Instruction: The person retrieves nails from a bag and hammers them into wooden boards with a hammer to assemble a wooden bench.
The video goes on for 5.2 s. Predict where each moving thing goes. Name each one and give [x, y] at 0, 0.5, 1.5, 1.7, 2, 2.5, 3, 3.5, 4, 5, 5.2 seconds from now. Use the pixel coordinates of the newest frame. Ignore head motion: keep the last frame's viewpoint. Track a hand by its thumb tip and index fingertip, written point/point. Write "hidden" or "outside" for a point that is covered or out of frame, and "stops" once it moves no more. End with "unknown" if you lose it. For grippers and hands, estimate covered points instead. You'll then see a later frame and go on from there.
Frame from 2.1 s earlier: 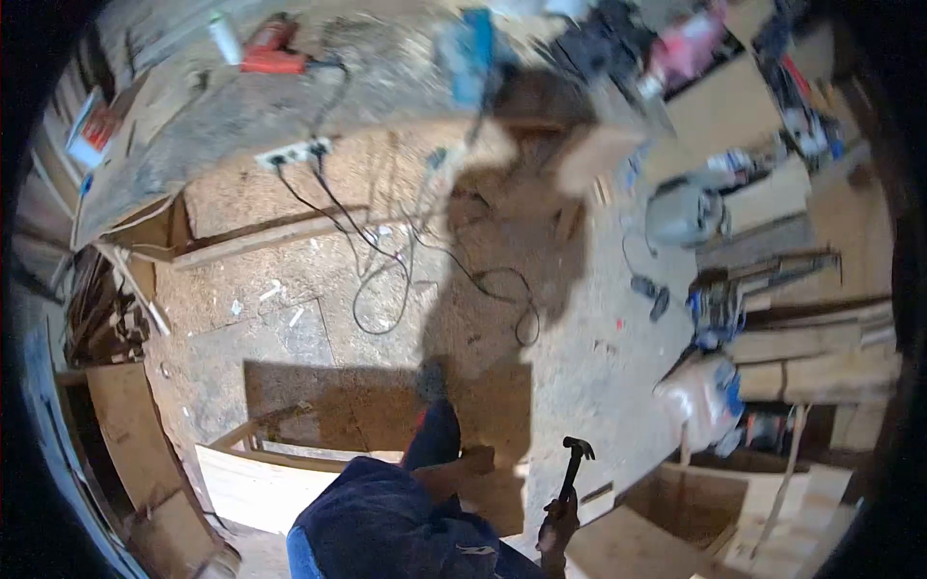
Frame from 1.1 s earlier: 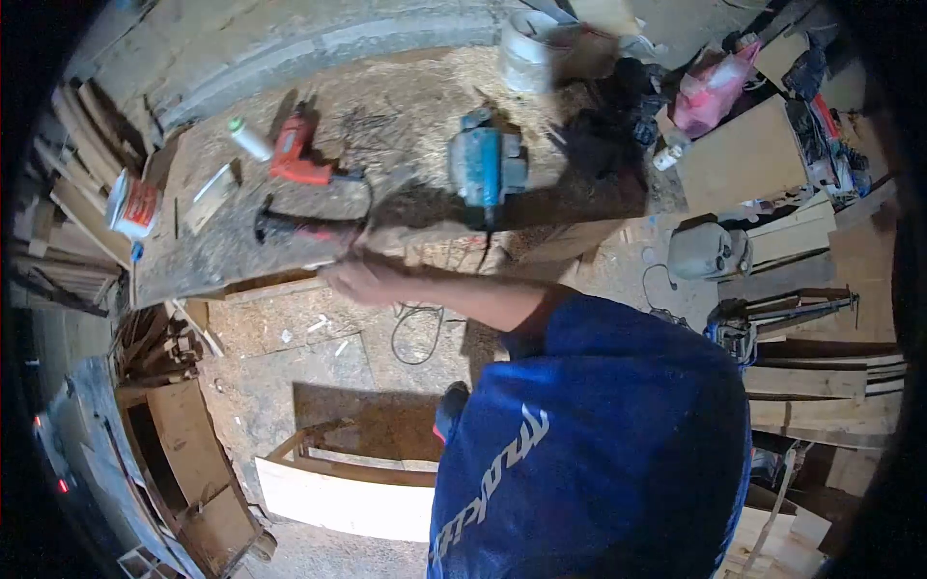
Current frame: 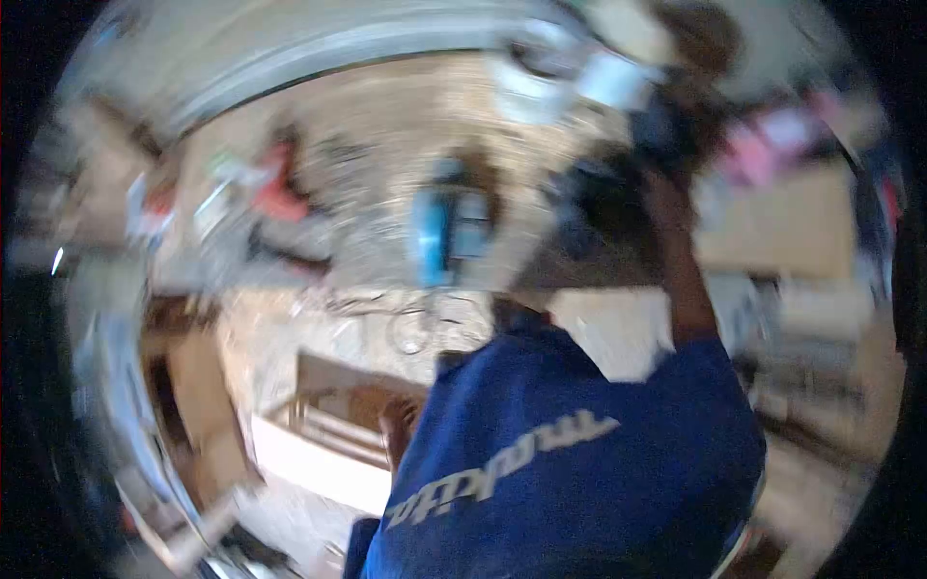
black and red claw hammer: [282, 252] [282, 252] [282, 252] [282, 252] [282, 252] [282, 252] [282, 252] [282, 252] [282, 252] [230, 355] [283, 432]
handful of metal nails: hidden hidden hidden hidden hidden [650, 175] [452, 244] [438, 268] [389, 364] [431, 516] [428, 502]
left hand: [403, 396]/[407, 391] [430, 392]/[432, 393] [424, 388]/[428, 391] [431, 390]/[434, 394] [434, 386]/[432, 384] [426, 288]/[430, 273] [428, 232]/[455, 221] [415, 250]/[432, 251] [383, 371]/[391, 367] [417, 513]/[423, 509] [419, 500]/[422, 499]
right hand: [644, 186]/[640, 171] [641, 187]/[641, 167] [650, 174]/[649, 164] [652, 175]/[653, 165] [645, 173]/[646, 165] [661, 173]/[659, 166] [463, 252]/[462, 241] [430, 267]/[427, 263] [385, 360]/[387, 352] [248, 365]/[242, 351] [296, 434]/[290, 429]

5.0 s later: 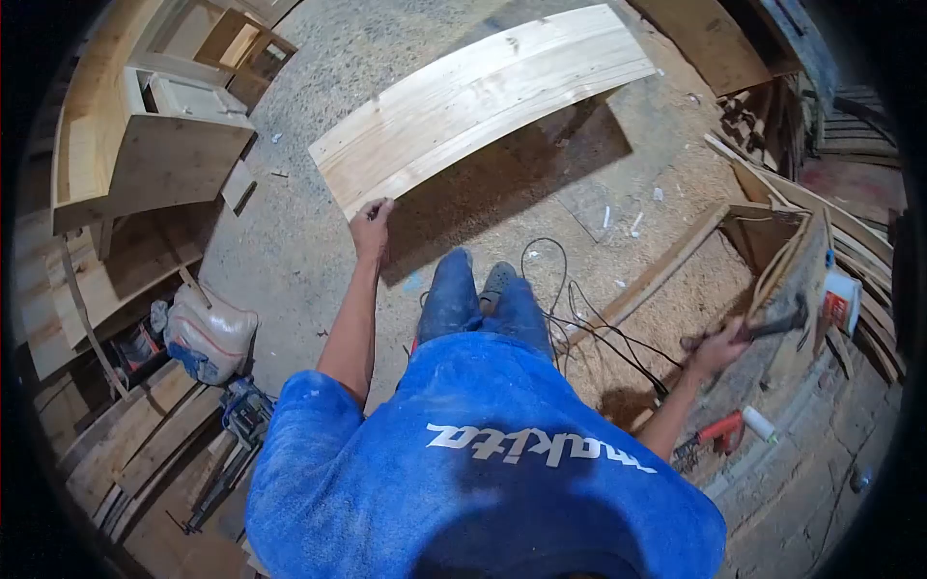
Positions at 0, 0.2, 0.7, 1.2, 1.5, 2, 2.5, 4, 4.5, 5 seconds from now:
black and red claw hammer: [756, 331] [665, 215] [508, 192] [494, 200] [470, 192] [453, 181] [507, 194] [463, 192] [433, 210] [422, 215]
handful of metal nails: [374, 211] [386, 184] [402, 166] [418, 161] [418, 160] [420, 164] hidden [448, 205] hidden hidden
left hand: [393, 200]/[389, 201] [398, 177]/[394, 175] [415, 163]/[415, 159] [432, 160]/[431, 156] [431, 158]/[431, 155] [431, 162]/[431, 159] [417, 165]/[417, 159] [422, 193]/[457, 178] [431, 204]/[448, 186] [427, 203]/[446, 189]
right hand: [733, 321]/[741, 324] [645, 218]/[654, 214] [505, 204]/[511, 202] [495, 212]/[500, 201] [477, 203]/[477, 184] [468, 199]/[456, 178] [472, 204]/[474, 187] [462, 210]/[463, 203] [456, 224]/[445, 211] [444, 221]/[442, 210]

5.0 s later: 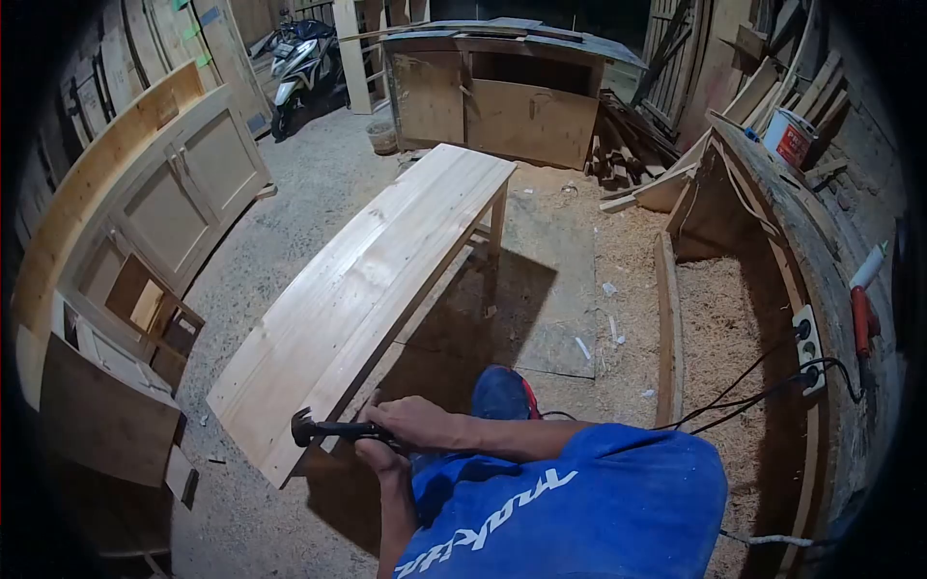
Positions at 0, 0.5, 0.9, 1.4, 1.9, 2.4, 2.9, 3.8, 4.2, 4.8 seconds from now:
black and red claw hammer: [348, 430] [324, 427] [313, 402] [307, 399] [228, 418] [207, 413] [184, 367] [251, 428] [373, 398] [435, 380]
handful of metal nails: hidden hidden [309, 448] [231, 439] [234, 441] [232, 441] hidden hidden hidden hidden
metal nail: hidden hidden [322, 435] [237, 422] [238, 423] [238, 425] [240, 428] hidden hidden hidden
left hand: [351, 414]/[371, 390] [355, 426]/[358, 416] [310, 444]/[310, 438] [234, 427]/[234, 424] [235, 429]/[234, 425] [234, 429]/[231, 425] [251, 447]/[263, 439] [253, 450]/[266, 438] [256, 477]/[267, 469] [450, 383]/[461, 389]
right hand: [385, 430]/[375, 417] [363, 437]/[354, 427] [323, 439]/[326, 430] [320, 426]/[321, 412] [262, 432]/[232, 412] [236, 422]/[203, 398] [212, 402]/[203, 396] [274, 427]/[243, 413] [370, 430]/[370, 422] [460, 393]/[449, 380]

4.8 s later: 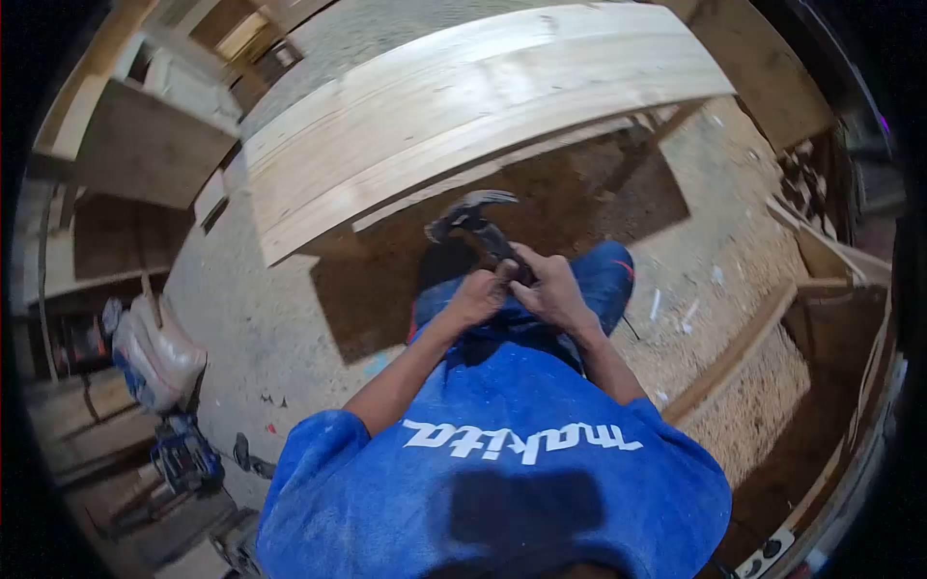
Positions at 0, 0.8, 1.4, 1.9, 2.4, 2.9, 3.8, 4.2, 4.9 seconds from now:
black and red claw hammer: [498, 248] [611, 232] [644, 184] [651, 173] [619, 112] [629, 86] [722, 48] [578, 123] [632, 171]
handful of metal nails: hidden hidden [556, 164] [513, 110] [517, 112] [517, 113] hidden hidden hidden
metal nail: hidden hidden [582, 154] [533, 111] [535, 109] [536, 112] [523, 117] hidden hidden
left hand: [512, 265]/[520, 272] [634, 261]/[616, 255] [583, 153]/[578, 150] [537, 111]/[532, 107] [540, 110]/[533, 106] [539, 112]/[534, 110] [498, 143]/[502, 103] [501, 146]/[503, 108] [635, 173]/[631, 174]
right hand: [515, 281]/[513, 259] [612, 265]/[611, 251] [627, 186]/[615, 193] [633, 187]/[635, 178] [624, 144]/[631, 85] [634, 123]/[640, 64] [673, 99]/[685, 49] [612, 161]/[599, 111] [626, 199]/[631, 196]

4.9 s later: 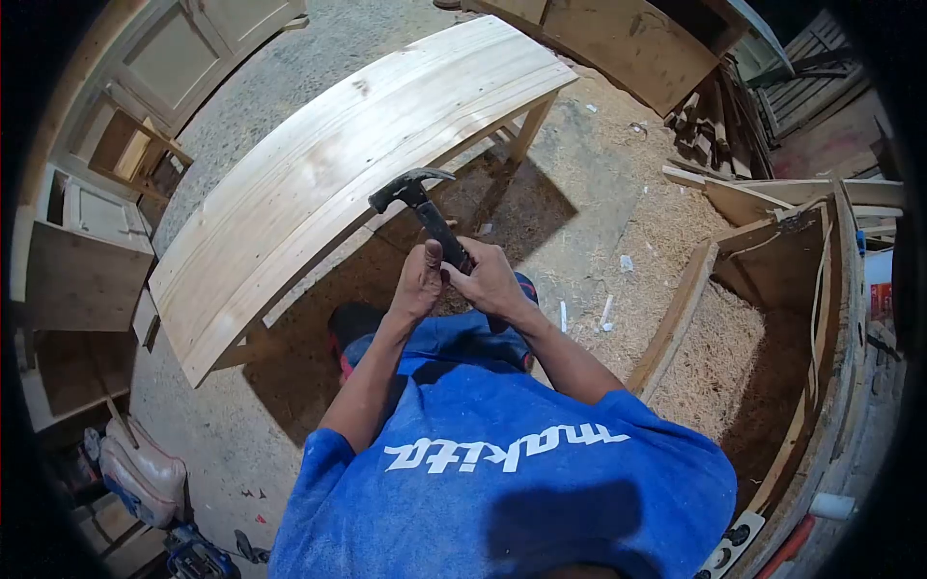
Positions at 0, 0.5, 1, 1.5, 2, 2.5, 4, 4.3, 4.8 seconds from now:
black and red claw hammer: [442, 234] [495, 201] [558, 165] [553, 141] [525, 104] [632, 33] [539, 209] [557, 218] [577, 165]
handful of metal nails: hidden [448, 231] [450, 104] [460, 108] [463, 107] hidden hidden hidden [533, 178]
metal nail: hidden [472, 223] [474, 100] [480, 107] [480, 109] [479, 110] hidden hidden hidden
left hand: [433, 243]/[454, 230] [467, 218]/[469, 223] [474, 103]/[472, 103] [478, 106]/[475, 105] [480, 109]/[475, 106] [471, 112]/[471, 106] [527, 188]/[536, 217] [540, 214]/[543, 232] [552, 177]/[552, 177]
right hand: [440, 267]/[449, 259] [474, 224]/[481, 225] [537, 163]/[533, 171] [538, 153]/[543, 151] [535, 121]/[536, 90] [606, 48]/[601, 39] [534, 229]/[536, 224] [553, 242]/[553, 230] [558, 174]/[560, 185]

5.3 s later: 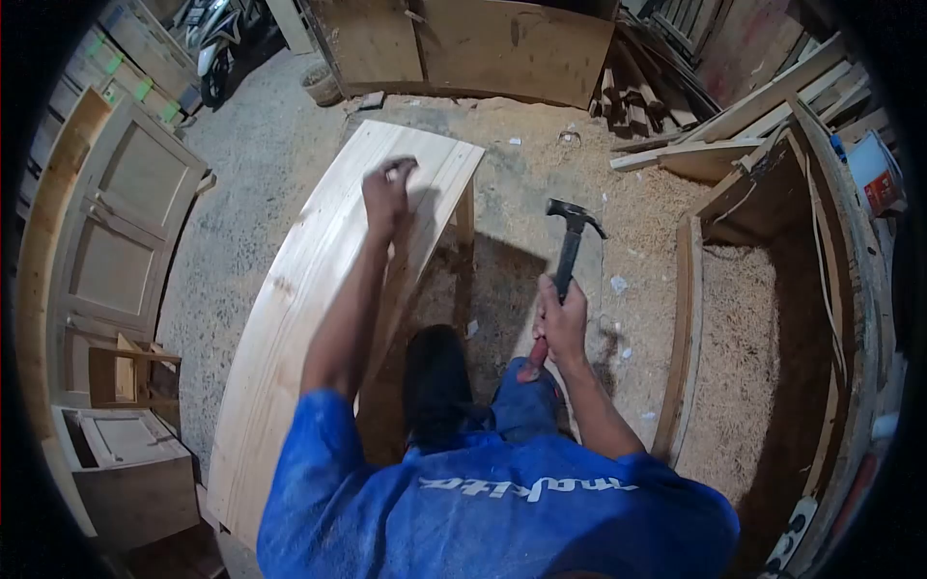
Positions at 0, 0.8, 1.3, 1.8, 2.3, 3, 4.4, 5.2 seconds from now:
black and red claw hammer: [563, 272] [443, 115] [417, 102] [438, 51] [417, 152] [445, 193] [255, 342] [183, 383]
metal nail: [413, 164] [409, 136] [408, 138] [407, 136] hidden hidden hidden hidden
left hand: [415, 165]/[414, 167] [408, 138]/[405, 134] [407, 138]/[405, 134] [381, 148]/[387, 140] [373, 147]/[379, 137] [380, 163]/[391, 159] [218, 419]/[216, 414] [225, 409]/[223, 404]
right hand: [543, 277]/[543, 283] [438, 136]/[453, 104] [416, 127]/[418, 93] [425, 105]/[433, 81] [433, 151]/[436, 127] [425, 216]/[439, 203] [255, 366]/[267, 364] [209, 395]/[167, 372]

